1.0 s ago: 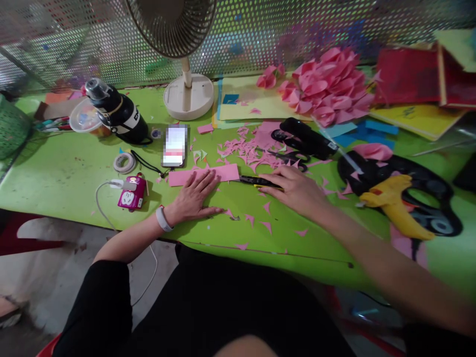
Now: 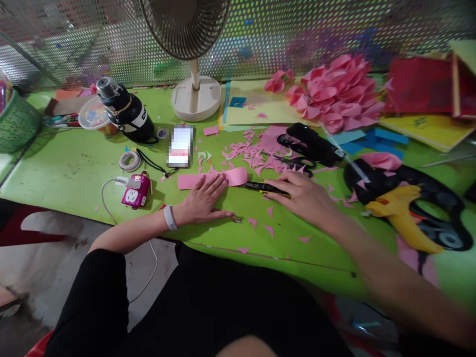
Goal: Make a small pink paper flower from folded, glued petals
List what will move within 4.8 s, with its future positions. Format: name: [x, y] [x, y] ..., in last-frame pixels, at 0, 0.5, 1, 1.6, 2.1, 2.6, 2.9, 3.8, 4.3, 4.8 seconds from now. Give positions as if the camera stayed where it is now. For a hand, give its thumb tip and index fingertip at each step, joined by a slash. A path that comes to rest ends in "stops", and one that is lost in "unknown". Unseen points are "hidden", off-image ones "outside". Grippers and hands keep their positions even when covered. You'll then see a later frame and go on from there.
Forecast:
pink paper strip: [213, 179] [221, 180] [222, 181] stops
black and yellow utility knife: [266, 188] [272, 187] [269, 193] [259, 193] [250, 192] [250, 197] [250, 199] [246, 198] stops
left hand: [232, 218]/[232, 178] [219, 216]/[229, 180] [220, 217]/[228, 181] [218, 211]/[226, 177] [196, 184]/[204, 181] stops
right hand: [268, 192]/[262, 182] [273, 191]/[266, 182] [269, 196]/[263, 188] [261, 198]/[254, 188] [252, 197]/[246, 188] [251, 200]/[248, 192] [253, 204]/[249, 195] [250, 202]/[247, 195] [249, 202]/[247, 195] [246, 201]/[243, 195]

